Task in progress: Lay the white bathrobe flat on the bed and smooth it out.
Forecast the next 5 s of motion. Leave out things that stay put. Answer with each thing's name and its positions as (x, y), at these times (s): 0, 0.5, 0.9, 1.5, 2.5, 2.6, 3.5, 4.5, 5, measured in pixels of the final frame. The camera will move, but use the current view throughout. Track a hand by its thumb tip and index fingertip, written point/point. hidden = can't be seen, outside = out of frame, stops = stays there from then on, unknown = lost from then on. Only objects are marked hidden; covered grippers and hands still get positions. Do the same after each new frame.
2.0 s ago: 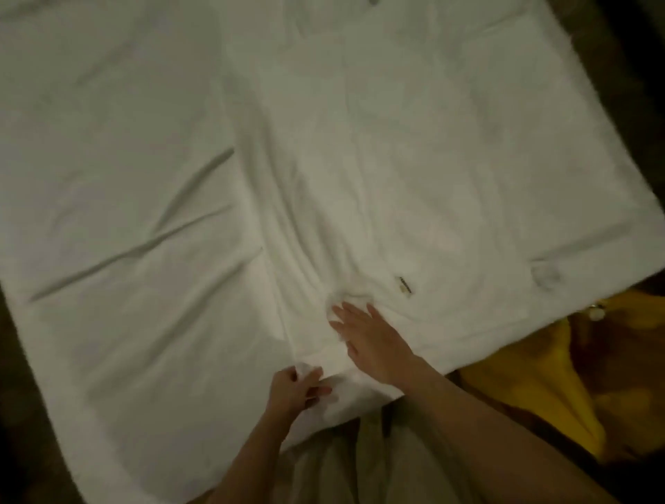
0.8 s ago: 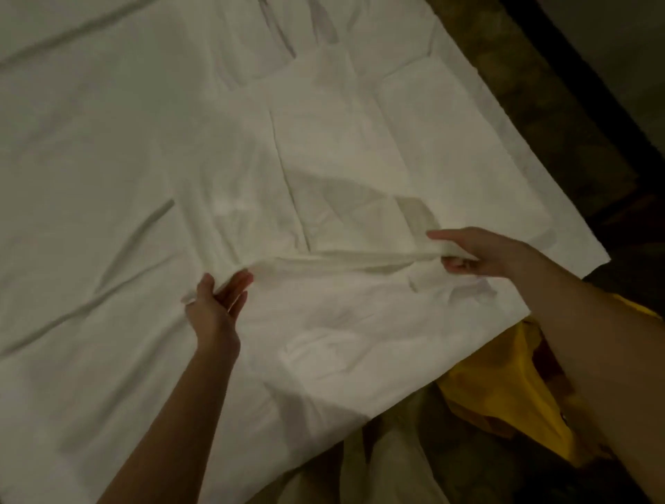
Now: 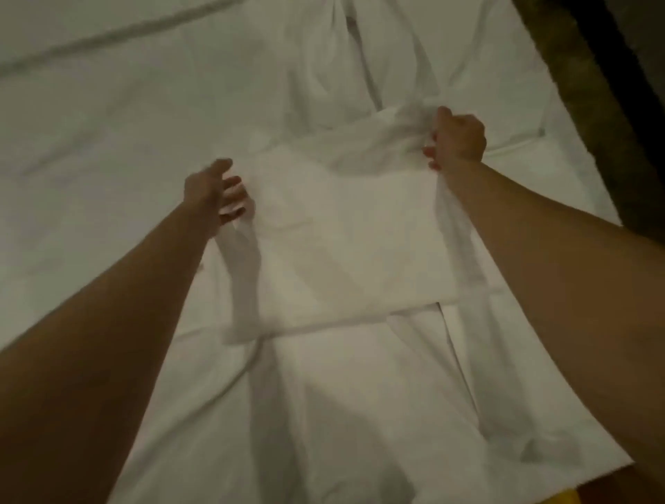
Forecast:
white bathrobe: (338, 229) (328, 225) (337, 228) (341, 247) (543, 240) (568, 280) (523, 290) (520, 293) (532, 286)
folded white linen: (525, 171) (525, 171) (525, 171) (525, 171) (525, 171) (525, 171) (525, 171) (619, 408) (592, 413)
left hand: (231, 167)/(237, 170) (227, 257)/(213, 257) (240, 320)/(234, 327) (247, 357)/(239, 373) (436, 119)/(417, 102) (492, 124)/(473, 102) (434, 206)/(404, 184) (477, 306)/(470, 313) (494, 292)/(473, 282)
right hand: (440, 104)/(436, 126) (404, 198)/(409, 176) (466, 254)/(493, 259) (485, 272)/(487, 278) outside/(664, 281) outside (567, 423)/(554, 432) (580, 260)/(604, 254) (588, 258)/(596, 245)

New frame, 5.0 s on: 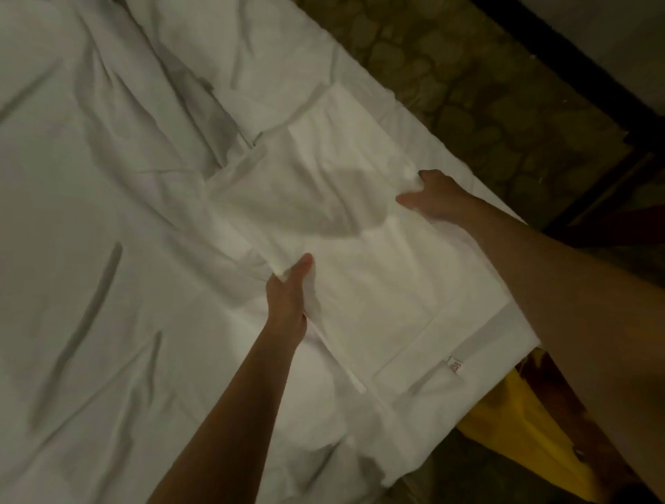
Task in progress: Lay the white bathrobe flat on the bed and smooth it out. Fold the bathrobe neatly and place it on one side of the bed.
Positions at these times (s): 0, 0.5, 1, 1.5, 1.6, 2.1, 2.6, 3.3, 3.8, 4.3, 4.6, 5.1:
white bathrobe: (359, 239) (254, 274) hidden hidden hidden hidden hidden outside outside outside outside outside
folded white linen: (436, 333) hidden hidden hidden hidden hidden hidden outside outside outside outside outside
left hand: (315, 260)/(308, 256) (131, 211)/(139, 212) unknown
right hand: (393, 194)/(411, 176) (344, 168)/(353, 158) unknown

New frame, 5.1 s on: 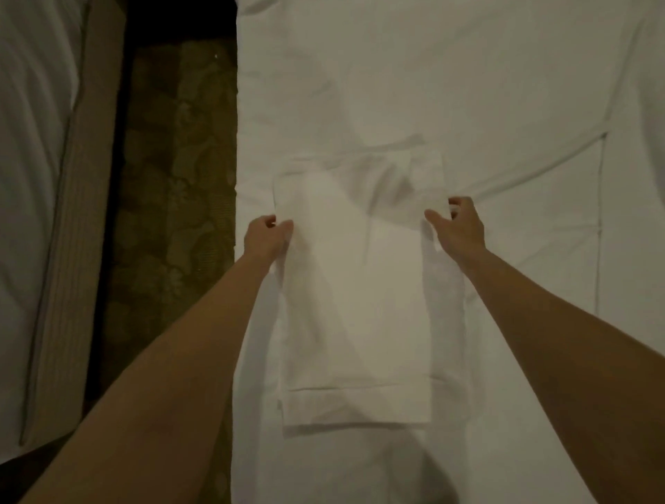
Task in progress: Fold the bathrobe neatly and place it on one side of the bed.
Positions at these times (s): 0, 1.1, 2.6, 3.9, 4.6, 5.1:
white bathrobe: (366, 291) (349, 272) stops
white bed sheet: (636, 197) (636, 197) (636, 197) (636, 197) (663, 245) outside
left hand: (291, 219)/(278, 217) (354, 295)/(342, 261) unknown
right hand: (424, 209)/(443, 203) (363, 290)/(359, 255) unknown

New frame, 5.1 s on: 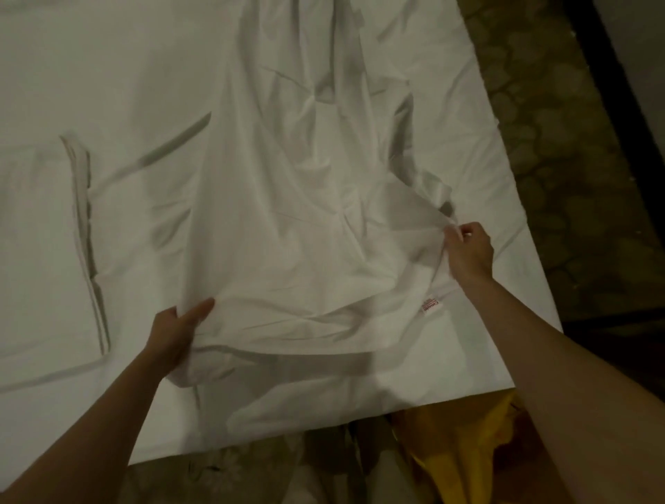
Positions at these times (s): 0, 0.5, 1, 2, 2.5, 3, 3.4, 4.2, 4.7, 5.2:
white bed sheet: (312, 203) (306, 207) (309, 187) (306, 174) (309, 182) (349, 200) (341, 215) (332, 218) (322, 219) (339, 218)
left hand: (214, 301)/(205, 307) (213, 356)/(205, 361) (326, 259)/(317, 265) (328, 225)/(331, 247) (286, 213)/(293, 225) (371, 257)/(383, 254) (216, 371)/(225, 368) (198, 367)/(202, 361) (210, 330)/(206, 339) (213, 347)/(211, 354)
right hand: (447, 226)/(451, 231) (402, 255)/(414, 255) (319, 269)/(314, 279) (305, 271)/(304, 263) (339, 264)/(358, 276) (428, 333)/(420, 321) (409, 354)/(402, 342) (486, 339)/(476, 327) (464, 262)/(470, 268) (475, 270)/(485, 282)

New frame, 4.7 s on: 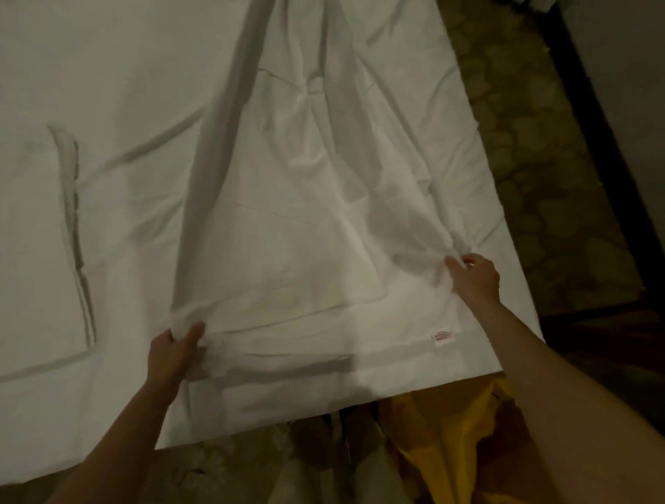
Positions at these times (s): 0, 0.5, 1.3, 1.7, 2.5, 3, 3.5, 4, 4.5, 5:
white bed sheet: (312, 213) (328, 211) (309, 208) (331, 214) (322, 236) (325, 251) (322, 238) (309, 204) (310, 159) (306, 152)
left hand: (200, 320)/(196, 329) (203, 337)/(201, 344) (192, 303)/(182, 326) (203, 307)/(199, 323) (180, 356)/(175, 383) (196, 412)/(193, 431) (210, 276)/(197, 282) (208, 157)/(207, 169) (204, 116)/(195, 136) (173, 100)/(174, 122)
right hand: (447, 252)/(452, 259) (457, 261)/(466, 273) (428, 237)/(427, 236) (476, 244)/(485, 255) (460, 310)/(465, 327) (469, 336)/(482, 337) (428, 225)/(445, 227) (378, 122)/(390, 127) (397, 81)/(409, 96) (398, 59)/(403, 73)

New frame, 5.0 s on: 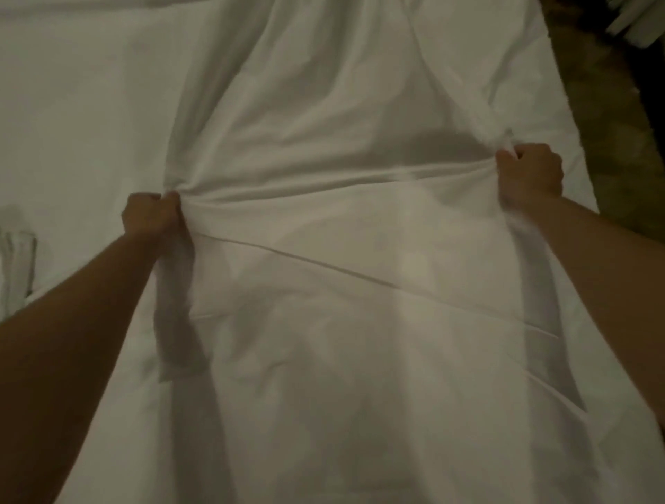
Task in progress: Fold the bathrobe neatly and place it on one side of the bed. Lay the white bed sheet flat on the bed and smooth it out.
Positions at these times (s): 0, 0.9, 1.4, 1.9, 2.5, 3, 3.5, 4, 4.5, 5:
white bed sheet: (348, 244) (343, 290) (358, 394) (359, 473) outside (383, 309) stops
left hand: (174, 187)/(174, 211) (189, 318)/(186, 337) (209, 481)/(197, 484) outside outside outside unknown
right hand: (504, 148)/(503, 161) (531, 266)/(536, 283) (541, 406)/(555, 412) outside outside outside unknown

